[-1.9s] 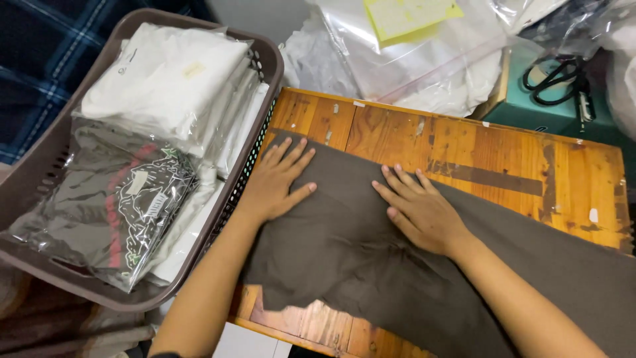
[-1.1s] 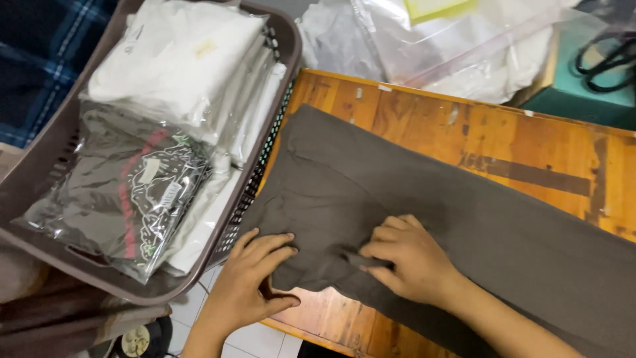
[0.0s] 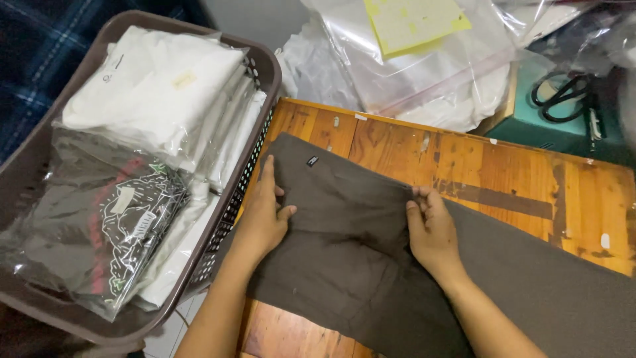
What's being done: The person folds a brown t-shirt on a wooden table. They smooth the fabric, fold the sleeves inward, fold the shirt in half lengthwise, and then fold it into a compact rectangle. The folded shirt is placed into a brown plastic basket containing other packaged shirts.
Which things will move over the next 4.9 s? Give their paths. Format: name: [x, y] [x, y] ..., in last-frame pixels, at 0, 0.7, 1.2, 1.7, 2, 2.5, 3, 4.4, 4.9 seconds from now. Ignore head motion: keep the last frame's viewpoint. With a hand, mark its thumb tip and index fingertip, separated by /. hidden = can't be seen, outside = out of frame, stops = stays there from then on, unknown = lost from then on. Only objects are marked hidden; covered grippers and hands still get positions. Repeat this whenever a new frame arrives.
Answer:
brown t-shirt: [437, 271] [430, 275] [427, 268] [423, 268] [427, 267] [421, 265] [434, 251] [401, 239] [398, 241]
left hand: [290, 207]/[266, 157] [309, 177]/[302, 160] [313, 177]/[313, 157] [311, 177]/[308, 155] [333, 190]/[335, 164] [350, 211]/[345, 173] [347, 202]/[351, 165] outside outside
right hand: [411, 208]/[410, 196] [388, 222]/[397, 195] [399, 224]/[399, 211] [402, 210]/[404, 191] [376, 237]/[376, 199] [371, 289]/[359, 243] [539, 318]/[557, 275] outside outside

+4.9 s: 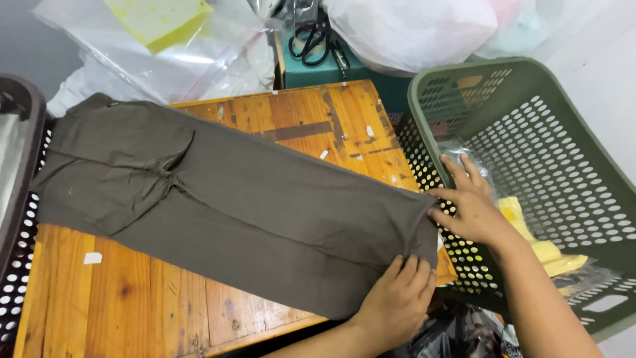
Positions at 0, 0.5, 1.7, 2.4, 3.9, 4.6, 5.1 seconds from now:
brown t-shirt: [238, 204] [242, 205] [309, 225] [202, 198] [218, 202] [229, 204] [280, 206]
left hand: [428, 302]/[436, 273] [432, 349]/[464, 337] [487, 301]/[487, 304] [202, 236]/[188, 220] [282, 181]/[277, 146] [256, 233]/[254, 191] [306, 239]/[301, 196]
right hand: [434, 211]/[427, 199] [451, 194]/[452, 192] [511, 210]/[498, 205] [252, 149]/[261, 147] [280, 246]/[283, 195] [340, 237]/[360, 199] [412, 225]/[415, 207]

